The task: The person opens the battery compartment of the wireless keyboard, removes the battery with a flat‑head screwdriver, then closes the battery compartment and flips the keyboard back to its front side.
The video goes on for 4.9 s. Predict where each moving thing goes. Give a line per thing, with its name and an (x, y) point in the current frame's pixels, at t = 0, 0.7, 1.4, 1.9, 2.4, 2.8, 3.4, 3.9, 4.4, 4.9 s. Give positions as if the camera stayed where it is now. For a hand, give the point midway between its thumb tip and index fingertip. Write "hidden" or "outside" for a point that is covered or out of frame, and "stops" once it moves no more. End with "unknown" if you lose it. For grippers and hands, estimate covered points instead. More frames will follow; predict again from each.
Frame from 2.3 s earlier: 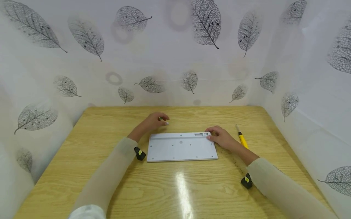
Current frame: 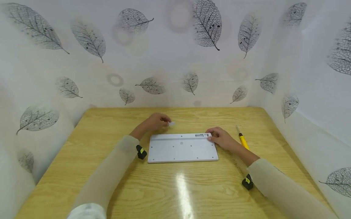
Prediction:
small white battery cover: (172, 123) (186, 126) (201, 132) (203, 134) (203, 135) (203, 135) (204, 135) (204, 135) (203, 134) hidden
left hand: (170, 123) (185, 127) (199, 132) (204, 133) (204, 134) (203, 134) (202, 135) (202, 137) (203, 135) (210, 136)

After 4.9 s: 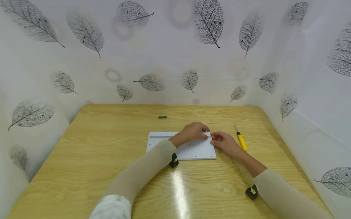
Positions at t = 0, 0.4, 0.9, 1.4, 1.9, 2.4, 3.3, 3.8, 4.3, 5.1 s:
white wireless keyboard: (182, 146) (182, 146) (183, 145) (184, 141) (187, 134) (189, 126) (200, 122) (197, 123) (196, 123) (191, 124)
left hand: (209, 135) (211, 134) (211, 132) (212, 124) (209, 108) (204, 98) (201, 89) (198, 91) (195, 90) (191, 95)
right hand: (211, 139) (214, 145) (217, 150) (219, 144) (219, 129) (217, 118) (218, 108) (213, 110) (208, 110) (200, 110)

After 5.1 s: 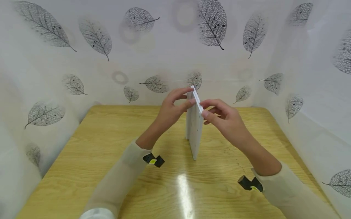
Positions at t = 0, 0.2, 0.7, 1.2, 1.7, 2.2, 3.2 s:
white wireless keyboard: (194, 123) (194, 123) (192, 125) (184, 126) (174, 126) (168, 130) (175, 138)
left hand: (194, 96) (195, 100) (193, 108) (178, 113) (159, 119) (145, 126) (142, 141)
right hand: (203, 110) (203, 109) (198, 108) (183, 113) (175, 126) (176, 134) (190, 140)

